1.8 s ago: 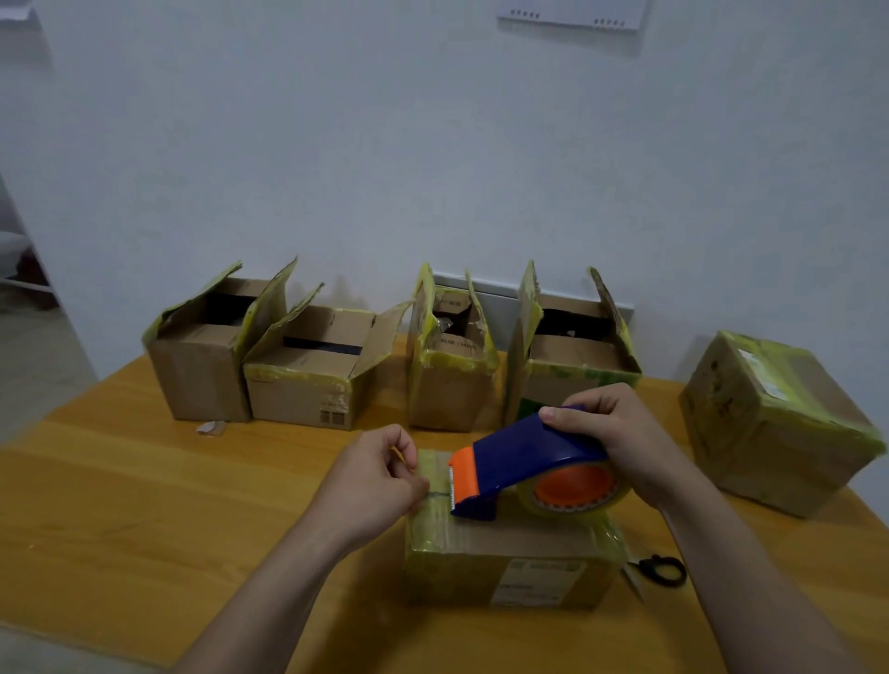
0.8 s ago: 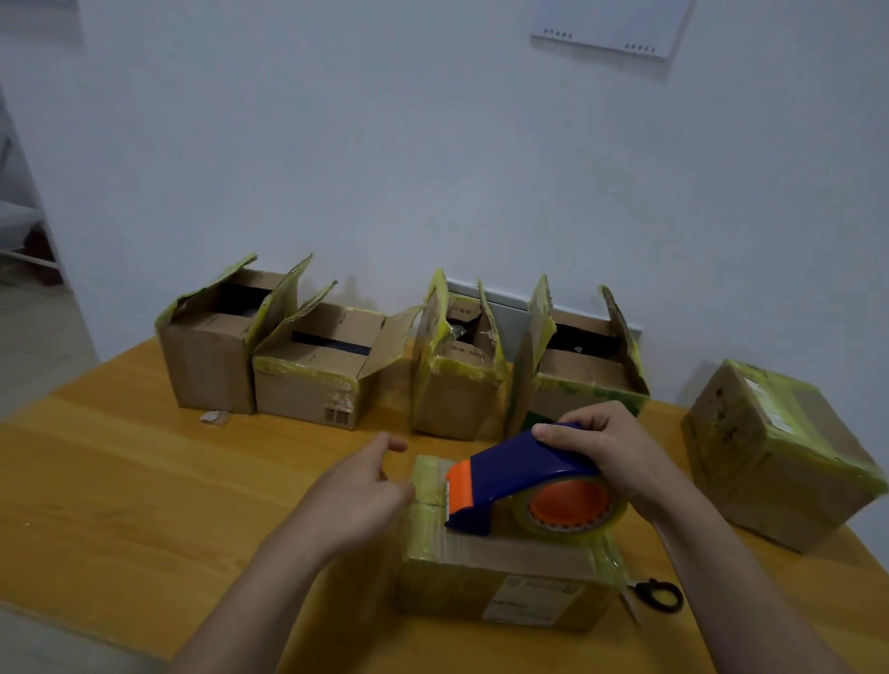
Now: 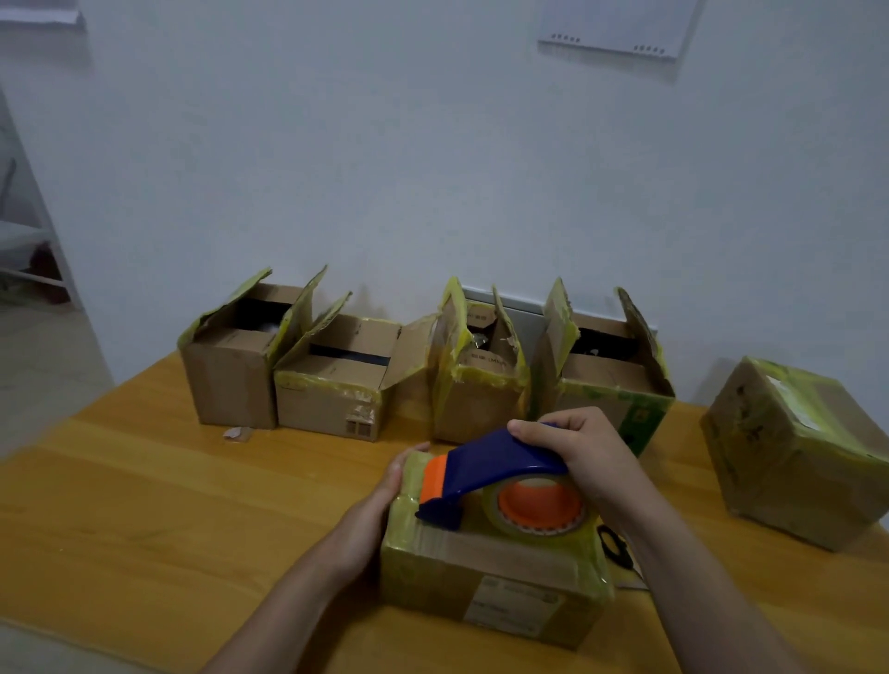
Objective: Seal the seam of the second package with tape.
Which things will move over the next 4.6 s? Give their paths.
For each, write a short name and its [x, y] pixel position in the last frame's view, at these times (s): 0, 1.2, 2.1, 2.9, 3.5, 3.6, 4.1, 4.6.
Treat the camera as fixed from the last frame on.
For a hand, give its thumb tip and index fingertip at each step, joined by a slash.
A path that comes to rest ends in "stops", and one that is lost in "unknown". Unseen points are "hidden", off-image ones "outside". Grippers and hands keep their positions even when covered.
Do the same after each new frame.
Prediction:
blue and orange tape dispenser: [511, 479] [590, 486] [615, 499] [557, 484] [603, 502] [602, 500] [653, 512] [647, 537]
taped cardboard box with white label: [489, 559] [494, 553] [497, 557] [440, 526] [438, 524] stops
left hand: [398, 459]/[431, 449] [434, 450]/[444, 464] [481, 468]/[482, 437] [462, 448]/[463, 437] [465, 449]/[458, 443] [473, 447]/[471, 435] [496, 463]/[480, 456] [541, 476]/[528, 461]
right hand: [506, 416]/[512, 453] [611, 428]/[597, 464] [624, 435]/[622, 478] [566, 425]/[571, 465] [621, 448]/[616, 488] [619, 444]/[613, 483] [675, 454]/[665, 494] [666, 490]/[652, 522]

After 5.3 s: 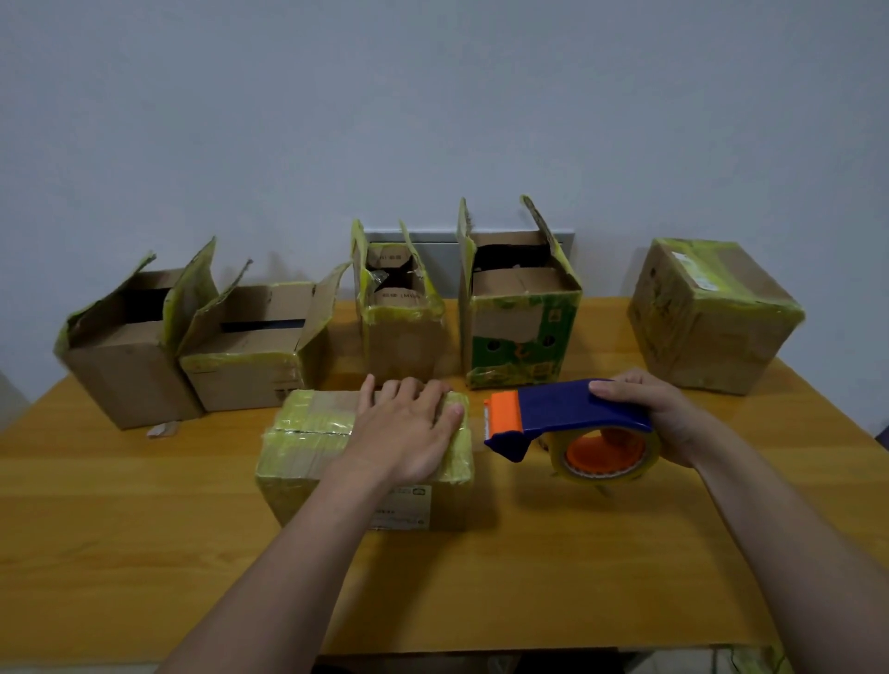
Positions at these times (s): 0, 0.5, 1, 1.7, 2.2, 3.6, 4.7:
blue and orange tape dispenser: [572, 425] [557, 402] [541, 394] [490, 336] [430, 340] [428, 347] [520, 357]
left hand: [457, 398]/[450, 384] [459, 398]/[452, 383] [481, 415]/[444, 389] [463, 473]/[454, 395] [449, 488]/[448, 429] [343, 425]/[296, 382] [495, 461]/[440, 402]
right hand: [588, 392]/[601, 426] [526, 366]/[560, 393] [514, 370]/[552, 394] [520, 306]/[500, 352] [459, 328]/[433, 345] [451, 334]/[428, 352] [561, 347]/[528, 352]

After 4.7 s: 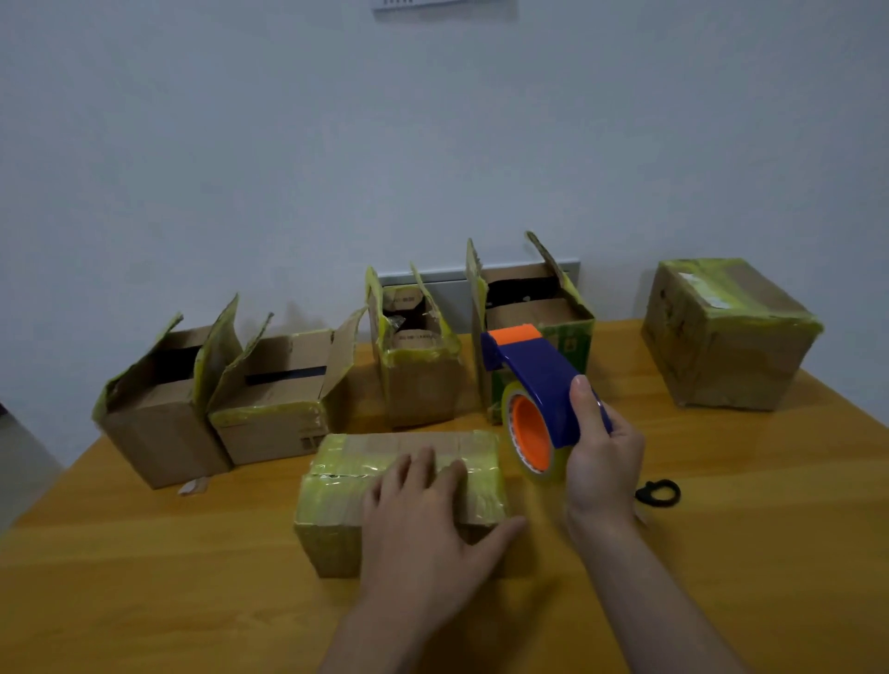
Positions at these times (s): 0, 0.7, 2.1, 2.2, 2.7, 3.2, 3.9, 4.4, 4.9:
blue and orange tape dispenser: [540, 393] [605, 435] [536, 455] [532, 459] [577, 469] [590, 494] [585, 499] [594, 497] [617, 498]
taped cardboard box with white label: [403, 502] [498, 473] [470, 494] [470, 494] [470, 494] [470, 494] [470, 494] [479, 485] [484, 485]
left hand: [525, 501]/[463, 443] [471, 539]/[510, 498] [428, 453]/[462, 439] [433, 443]/[452, 452] [429, 481]/[432, 490] [436, 492]/[439, 498] [428, 487]/[421, 443] [474, 489]/[475, 442] [489, 462]/[497, 417]
right hand: [580, 380]/[548, 387] [643, 411]/[617, 434] [586, 411]/[538, 436] [578, 416]/[547, 447] [601, 425]/[587, 458] [594, 449]/[600, 480] [587, 456]/[598, 488] [596, 460]/[616, 496] [618, 456]/[643, 494]

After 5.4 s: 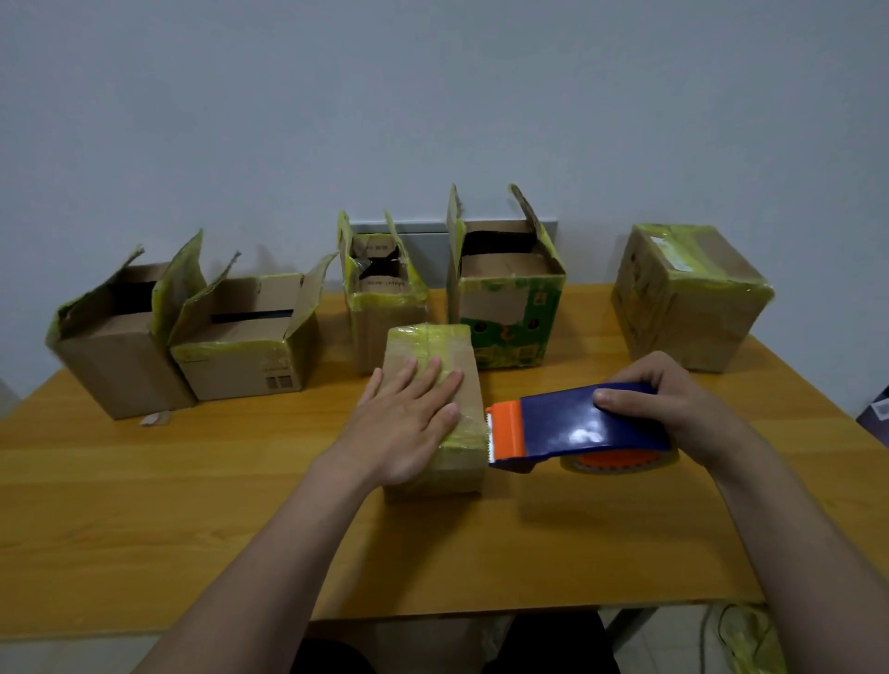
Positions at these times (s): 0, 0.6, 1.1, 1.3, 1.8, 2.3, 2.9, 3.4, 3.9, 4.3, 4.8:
blue and orange tape dispenser: [582, 428] [595, 431] [565, 419] [562, 419] [561, 425] [655, 433] [517, 354] [443, 324] [411, 315] [412, 317] [403, 320]
taped cardboard box with white label: [433, 411] [440, 412] [442, 414] [441, 417] [438, 427] [440, 429] [417, 423] [397, 430] [366, 421] [368, 414] [380, 421]
left hand: [456, 403]/[461, 362] [472, 412]/[466, 365] [473, 415]/[465, 365] [472, 415]/[466, 365] [472, 415]/[464, 364] [472, 413]/[465, 366] [484, 447]/[418, 380] [369, 485]/[409, 404] [397, 377]/[396, 355] [276, 337]/[332, 322] [347, 360]/[358, 352]
right hand: [584, 392]/[613, 428] [594, 398]/[627, 433] [542, 386]/[564, 392] [530, 383]/[557, 386] [527, 389]/[555, 389] [634, 399]/[656, 420] [533, 313]/[527, 351] [473, 289]/[450, 327] [437, 300]/[419, 317] [439, 306]/[422, 320] [429, 310]/[406, 327]

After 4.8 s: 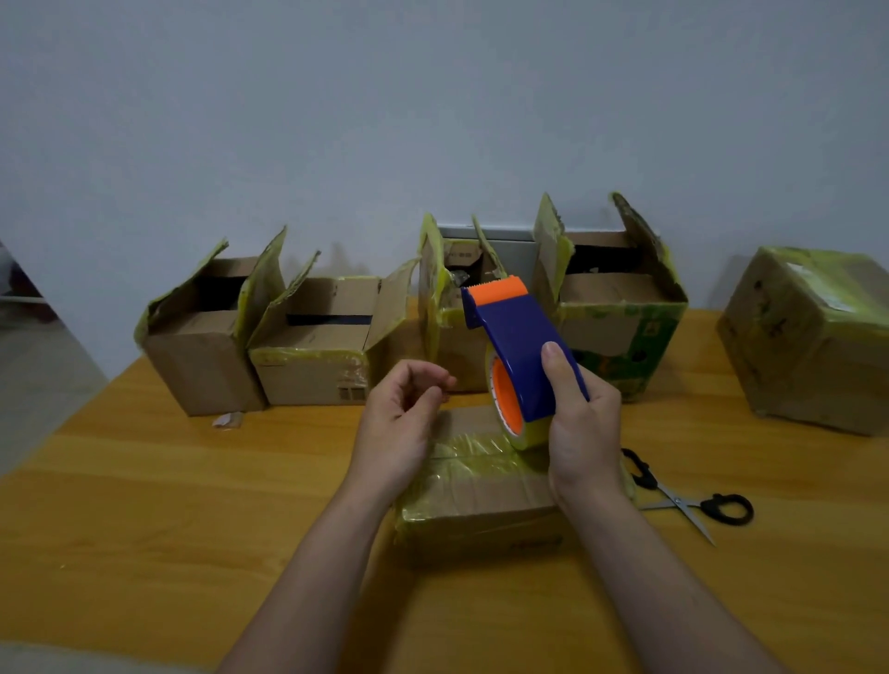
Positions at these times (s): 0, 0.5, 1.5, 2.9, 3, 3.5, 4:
blue and orange tape dispenser: [515, 354] [517, 355] [523, 357] [519, 363] [518, 363] [527, 403] [632, 451]
taped cardboard box with white label: [493, 482] [500, 485] [498, 486] [499, 511] [499, 510] [506, 526] [502, 521]
left hand: [437, 388]/[451, 380] [414, 400]/[413, 402] [414, 431]/[387, 398] [429, 540]/[419, 522] [428, 533]/[414, 529] [410, 467]/[401, 474] [452, 426]/[422, 398]
right hand: [549, 346]/[519, 363] [548, 346]/[516, 361] [554, 350]/[519, 361] [549, 345]/[519, 363] [550, 348]/[519, 362] [568, 371]/[521, 395] [689, 396]/[625, 440]

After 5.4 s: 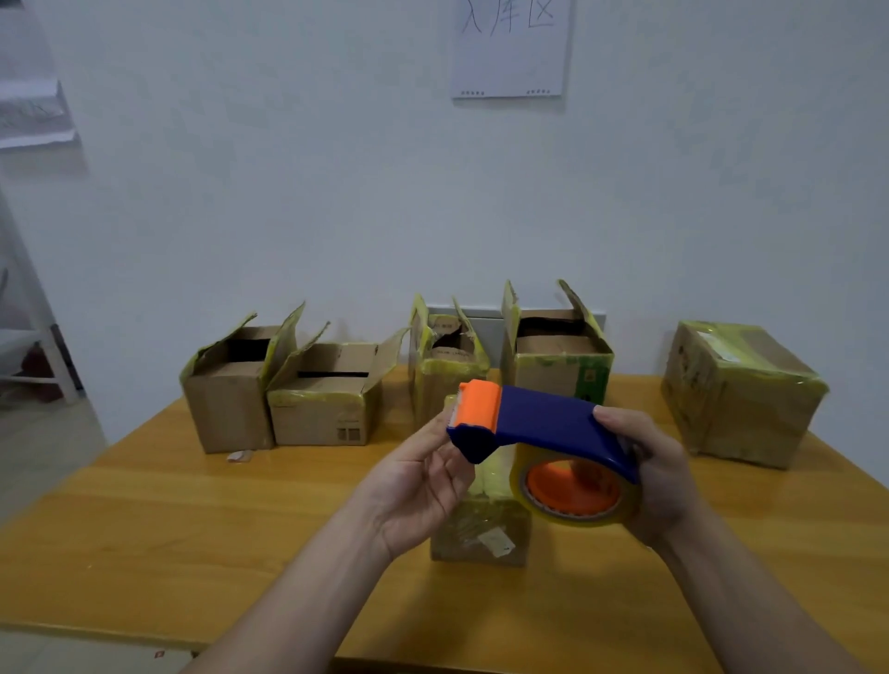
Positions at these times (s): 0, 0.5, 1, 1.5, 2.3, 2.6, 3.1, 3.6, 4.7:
blue and orange tape dispenser: [553, 445] [548, 456] [590, 478] [578, 478] [573, 476] [571, 477] [590, 481] [622, 494] [632, 521]
taped cardboard box with white label: [482, 495] [482, 495] [482, 495] [482, 495] [481, 477] [479, 477] [485, 477] [487, 479] [491, 482]
left hand: [463, 426]/[485, 416] [456, 440]/[451, 422] [449, 464]/[445, 443] [451, 470]/[444, 454] [427, 434]/[439, 415] [477, 420]/[485, 406] [483, 429]/[485, 412] [531, 438]/[482, 418] [537, 447]/[482, 413]
right hand: [591, 428]/[561, 432] [580, 418]/[566, 457] [589, 428]/[589, 465] [572, 433]/[567, 453] [561, 423]/[567, 460] [564, 423]/[569, 462] [592, 430]/[599, 472] [620, 442]/[626, 482] [582, 473]/[608, 488]

